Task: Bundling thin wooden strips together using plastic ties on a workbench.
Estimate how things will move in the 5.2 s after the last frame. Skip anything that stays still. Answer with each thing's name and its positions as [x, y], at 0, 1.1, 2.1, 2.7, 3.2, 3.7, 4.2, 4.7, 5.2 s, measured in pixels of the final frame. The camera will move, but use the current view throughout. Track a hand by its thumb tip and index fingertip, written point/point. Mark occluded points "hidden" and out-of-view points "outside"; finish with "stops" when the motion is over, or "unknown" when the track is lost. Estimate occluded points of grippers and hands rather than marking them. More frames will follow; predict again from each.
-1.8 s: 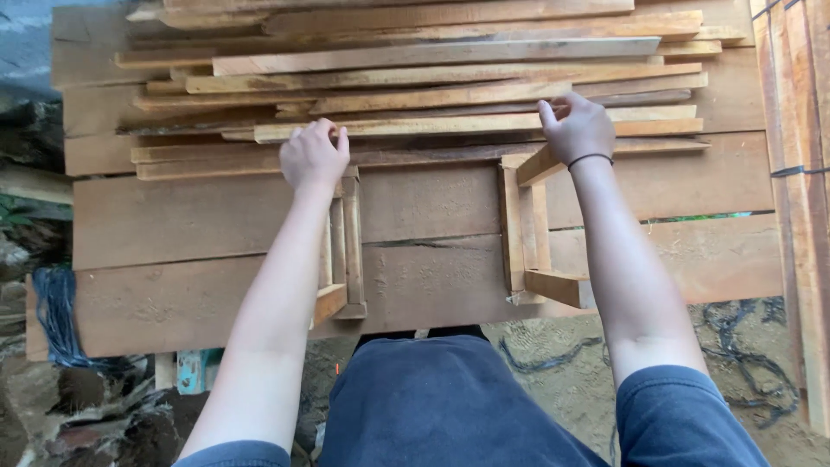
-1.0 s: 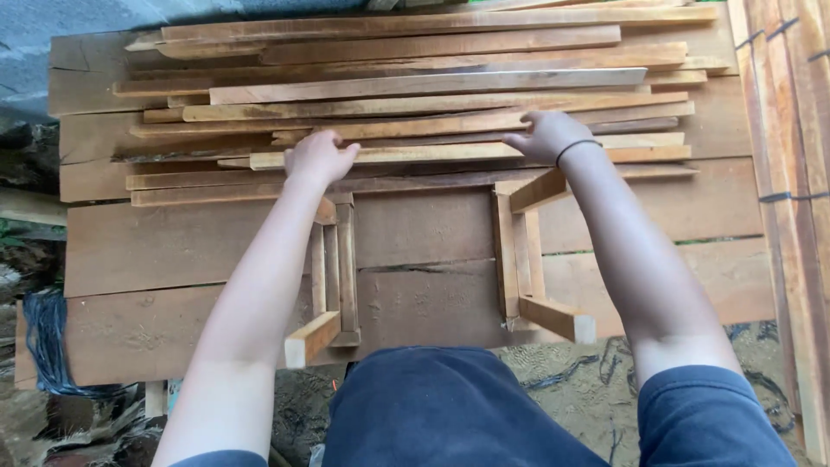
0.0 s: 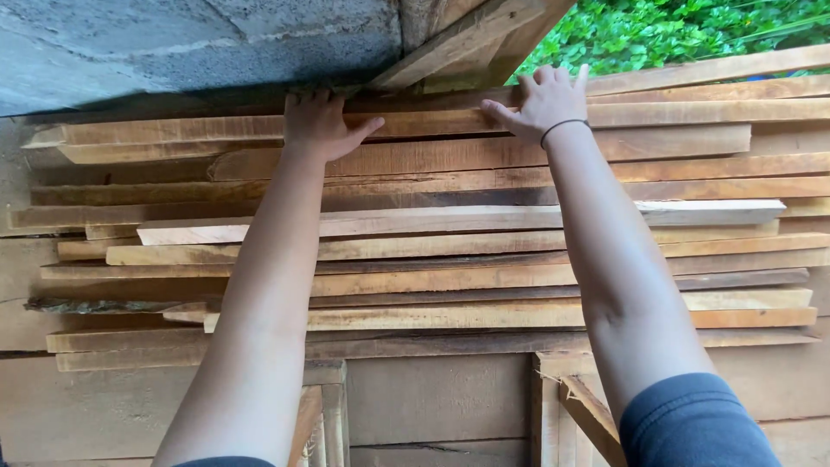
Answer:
long wooden strip with green tip: [447, 123] [449, 151] [471, 200] [471, 216] [465, 243] [481, 301] outside [492, 406] [471, 385]
long pointed wooden strip: hidden hidden [475, 181] [478, 201] [468, 227] [492, 314] stops
pale whitish wooden strip: [460, 221] [460, 221] [460, 221] [478, 245] [487, 255] [497, 266] stops
short wide reddish wooden strip: [480, 153] [499, 174] [550, 165] [530, 160] stops
left hand: [379, 123]/[336, 99] [406, 150]/[358, 128] [421, 167]/[378, 156] [418, 217]/[391, 179] [425, 235]/[391, 193] [402, 286]/[385, 245] outside [423, 379]/[424, 356] [429, 369]/[417, 342]
right hand: [484, 102]/[525, 80] [484, 128]/[518, 127] [492, 165]/[527, 150] [486, 209]/[516, 164] [479, 226]/[515, 188] [494, 299]/[515, 263] outside/[523, 432] [475, 374]/[482, 348] [475, 361]/[483, 343]

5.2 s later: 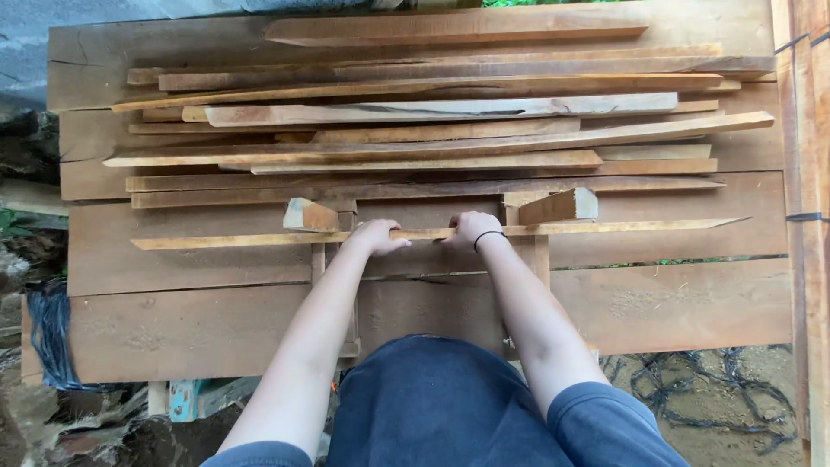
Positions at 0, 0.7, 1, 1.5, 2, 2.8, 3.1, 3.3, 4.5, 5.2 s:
long wooden strip with green tip: [438, 233] [433, 254] [435, 263] [441, 268] [441, 274] [435, 294] [434, 302] [436, 305] [437, 299] [432, 304]
left hand: [408, 242]/[400, 232] [403, 265]/[395, 251] [417, 265]/[400, 254] [414, 271]/[400, 256] [411, 283]/[400, 267] [413, 298]/[398, 285] [420, 304]/[401, 293] [417, 297]/[404, 292] [416, 300]/[399, 290] [398, 163]/[390, 141]
right hand: [445, 239]/[453, 231] [445, 263]/[455, 247] [442, 266]/[454, 254] [439, 273]/[451, 255] [448, 276]/[450, 261] [443, 297]/[453, 279] [443, 304]/[450, 285] [445, 301]/[456, 288] [448, 299]/[459, 282] [453, 163]/[474, 135]

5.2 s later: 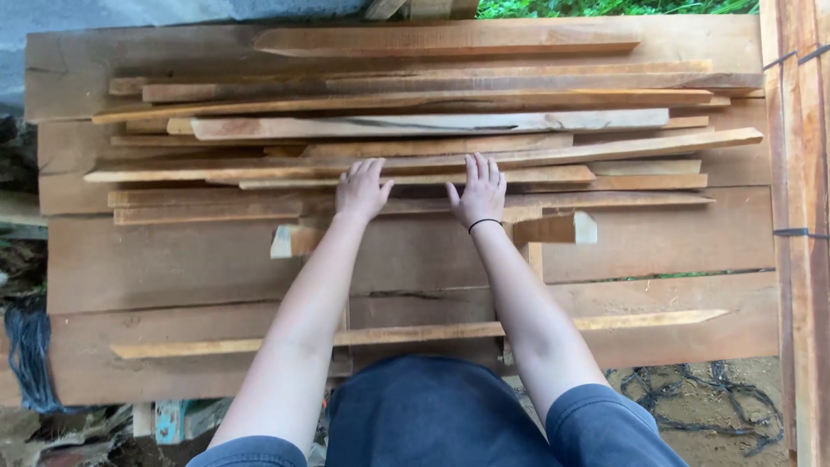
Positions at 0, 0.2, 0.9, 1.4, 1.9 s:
long pointed wooden strip: [425, 163] [423, 161] [420, 177] [429, 248] [428, 253]
left hand: [391, 186]/[384, 163] [382, 190]/[372, 162] [361, 192]/[353, 165] [377, 252]/[371, 236] [384, 259]/[385, 250]
right hand: [447, 187]/[468, 160] [449, 181]/[463, 154] [469, 189]/[482, 158] [468, 249]/[470, 228] [455, 259]/[456, 243]

